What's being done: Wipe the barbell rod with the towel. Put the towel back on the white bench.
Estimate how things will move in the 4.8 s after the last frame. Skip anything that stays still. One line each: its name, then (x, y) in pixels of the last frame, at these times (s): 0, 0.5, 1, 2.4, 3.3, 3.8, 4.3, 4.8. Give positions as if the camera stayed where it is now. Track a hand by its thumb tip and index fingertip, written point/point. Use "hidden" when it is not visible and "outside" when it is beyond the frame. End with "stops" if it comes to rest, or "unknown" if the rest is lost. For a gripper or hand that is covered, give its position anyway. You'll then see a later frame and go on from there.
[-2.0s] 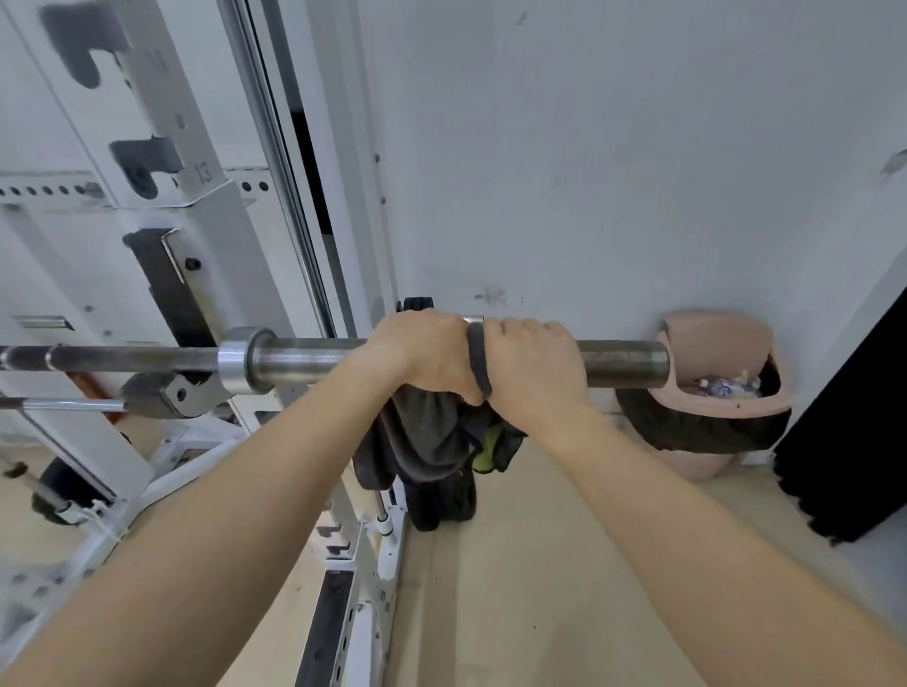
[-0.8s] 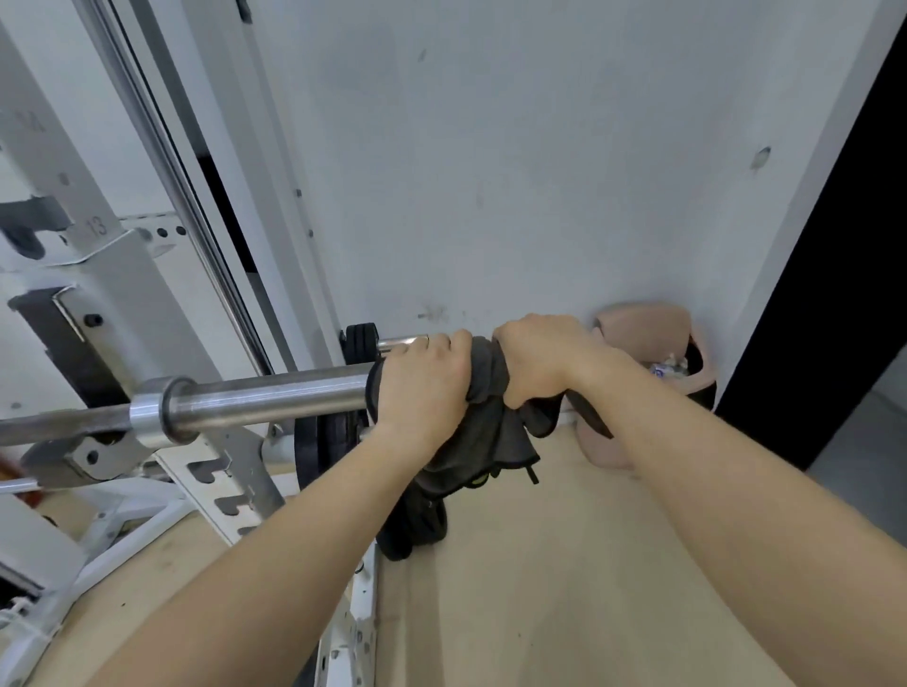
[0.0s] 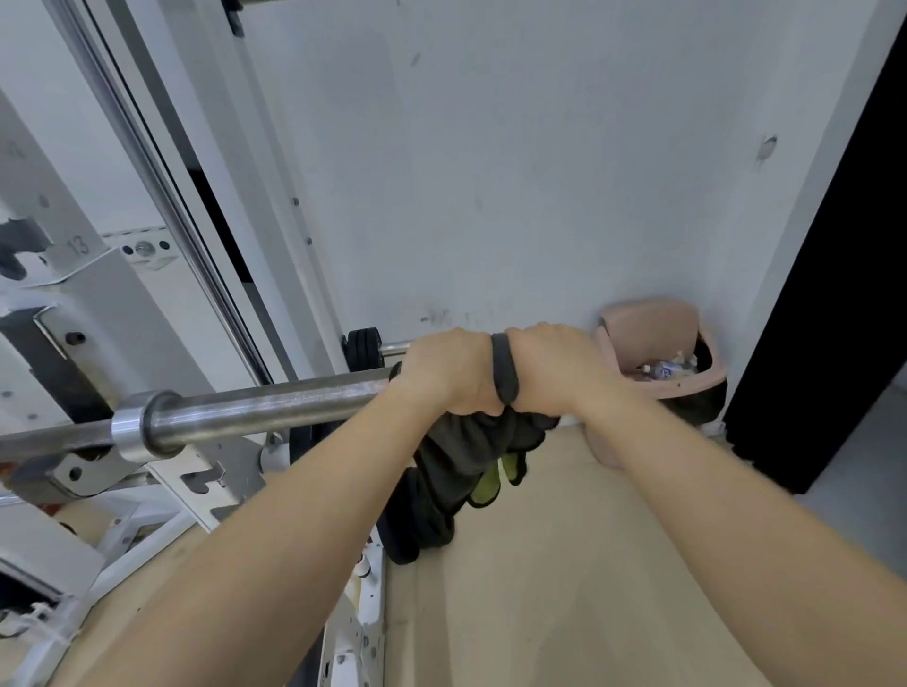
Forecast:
gray and green towel: (479, 432) (482, 426) (517, 422) (528, 414) (493, 452) outside hidden hidden
left hand: (492, 396)/(480, 374) (507, 400)/(492, 381) (481, 374)/(489, 361) (521, 384)/(496, 355) (406, 427)/(448, 394) outside unknown
right hand: (518, 385)/(517, 364) (520, 386)/(516, 358) (542, 401)/(543, 362) (571, 414)/(549, 380) (545, 483)/(570, 431) outside unknown

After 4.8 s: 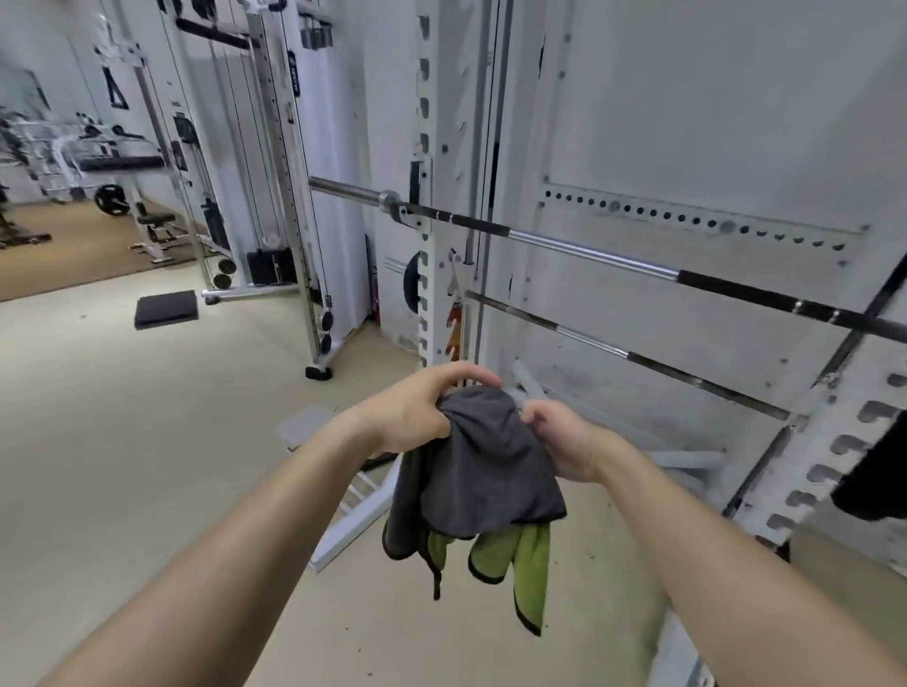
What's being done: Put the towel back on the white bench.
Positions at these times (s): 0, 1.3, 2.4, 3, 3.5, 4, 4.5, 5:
gray and green towel: (479, 484) (292, 245) (355, 198) (332, 194) (349, 198) (356, 203) stops
left hand: (448, 425)/(501, 388) (280, 254)/(286, 255) (345, 174)/(349, 169) (333, 177)/(327, 186) (348, 183)/(344, 192) (366, 183)/(359, 191) stops
right hand: (516, 432)/(499, 428) (320, 183)/(317, 189) (375, 171)/(388, 166) (338, 178)/(341, 191) (361, 180)/(370, 195) (371, 187)/(378, 200) stops

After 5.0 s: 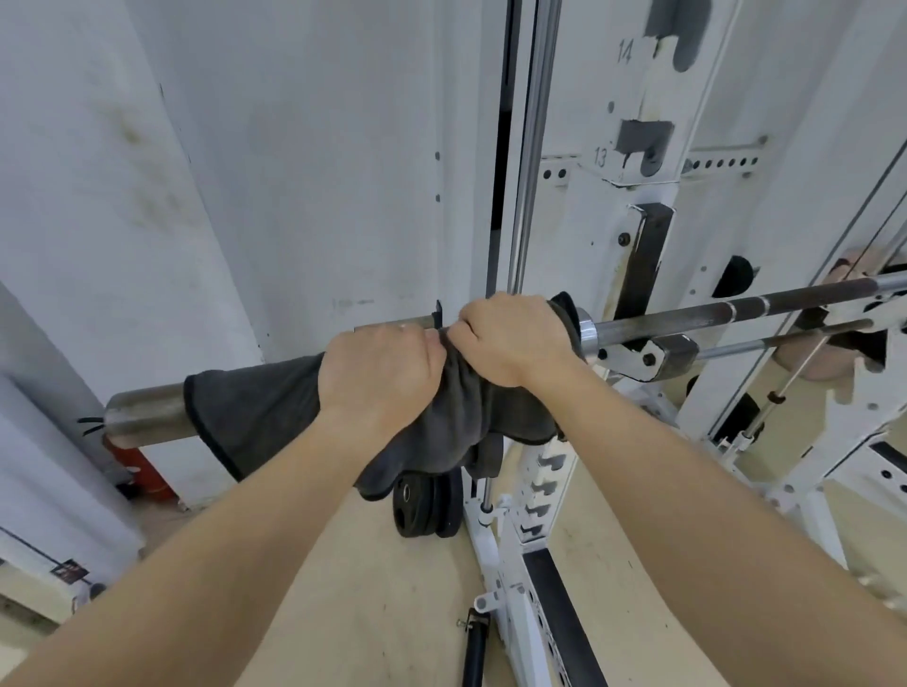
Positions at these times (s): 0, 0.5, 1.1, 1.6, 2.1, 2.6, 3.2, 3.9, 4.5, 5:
gray and green towel: (432, 404) (425, 396) (327, 414) (302, 428) (261, 431) (270, 439) (277, 433) (293, 428) (310, 417) (324, 405)
left hand: (425, 336)/(409, 366) (429, 320)/(411, 352) (259, 364)/(240, 396) (159, 365)/(181, 376) (103, 424)/(119, 392) (117, 437)/(122, 407) (121, 436)/(111, 398) (184, 348)/(181, 389) (252, 350)/(238, 394) (352, 331)/(330, 377)
right hand: (451, 313)/(482, 341) (462, 315)/(485, 342) (318, 333)/(355, 369) (217, 342)/(254, 371) (192, 358)/(229, 391) (195, 360)/(234, 391) (196, 359)/(234, 387) (275, 374)/(314, 371) (327, 351)/(368, 372) (423, 321)/(453, 349)

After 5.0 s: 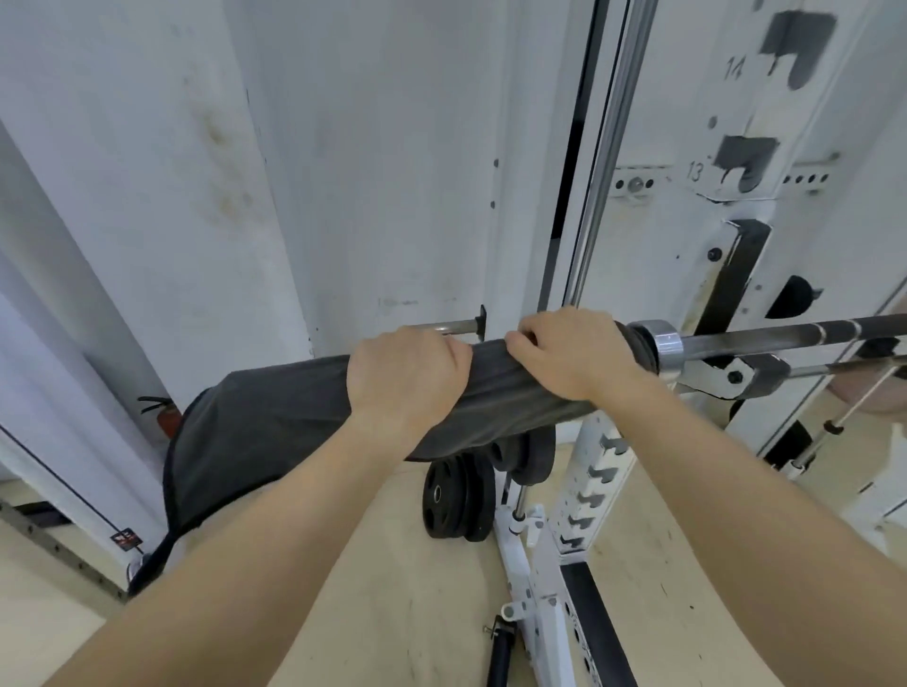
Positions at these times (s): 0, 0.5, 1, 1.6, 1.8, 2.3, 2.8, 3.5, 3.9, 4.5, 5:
gray and green towel: (411, 399) (399, 406) (419, 405) (422, 403) (399, 414) (413, 431) (433, 435) (448, 527) (480, 471) (418, 533) (364, 595)
left hand: (442, 330)/(419, 373) (299, 366)/(285, 387) (465, 340)/(449, 370) (382, 345)/(360, 381) (357, 362)/(346, 380) (382, 405)/(359, 368) (351, 348)/(349, 348) (432, 394)/(420, 411) (391, 472)/(399, 489) (327, 396)/(343, 420) (372, 480)/(385, 429)
right hand: (509, 325)/(533, 354) (351, 343)/(378, 374) (535, 318)/(553, 349) (441, 321)/(466, 356) (396, 345)/(413, 375) (566, 343)/(566, 338) (563, 353)/(569, 324) (487, 369)/(475, 359) (535, 312)/(518, 292) (470, 397)/(497, 332) (406, 485)/(396, 391)

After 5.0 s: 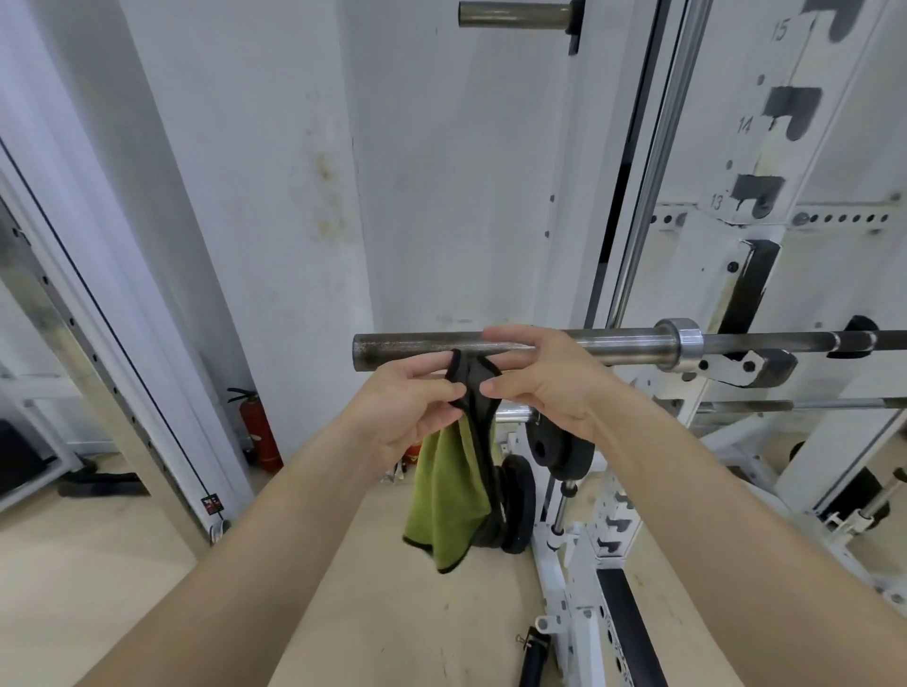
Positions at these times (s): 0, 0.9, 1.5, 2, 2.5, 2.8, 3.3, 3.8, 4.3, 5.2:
gray and green towel: (453, 467) (449, 492) (481, 461) (486, 431) (502, 437) (508, 439) (494, 459) (492, 448) (486, 447) (450, 436)
left hand: (464, 391)/(475, 359) (440, 411)/(442, 395) (465, 465)/(448, 457) (448, 467)/(448, 438) (475, 538)/(461, 522) (463, 550)/(463, 551) (405, 476)/(399, 474) (393, 465)/(388, 457) (370, 450)/(382, 462) (331, 389)/(348, 393)
right hand: (486, 397)/(480, 340) (461, 409)/(460, 349) (501, 323)/(478, 296) (526, 316)/(515, 289) (510, 317)/(500, 289) (533, 322)/(518, 300) (551, 326)/(534, 308) (569, 321)/(557, 304) (559, 324)/(550, 308) (561, 337)/(557, 323)

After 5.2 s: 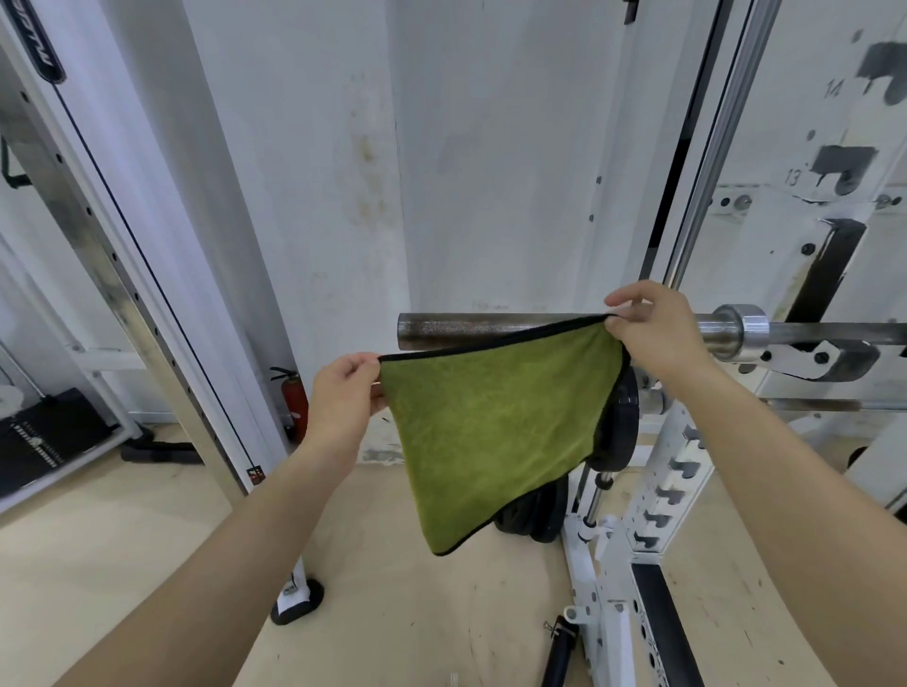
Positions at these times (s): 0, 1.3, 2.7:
gray and green towel: (493, 418) (515, 533) outside
left hand: (376, 367)/(392, 370) (462, 514)/(460, 459) (424, 674)/(426, 671)
right hand: (612, 320)/(607, 306) (526, 454)/(518, 435) (485, 674)/(473, 669)

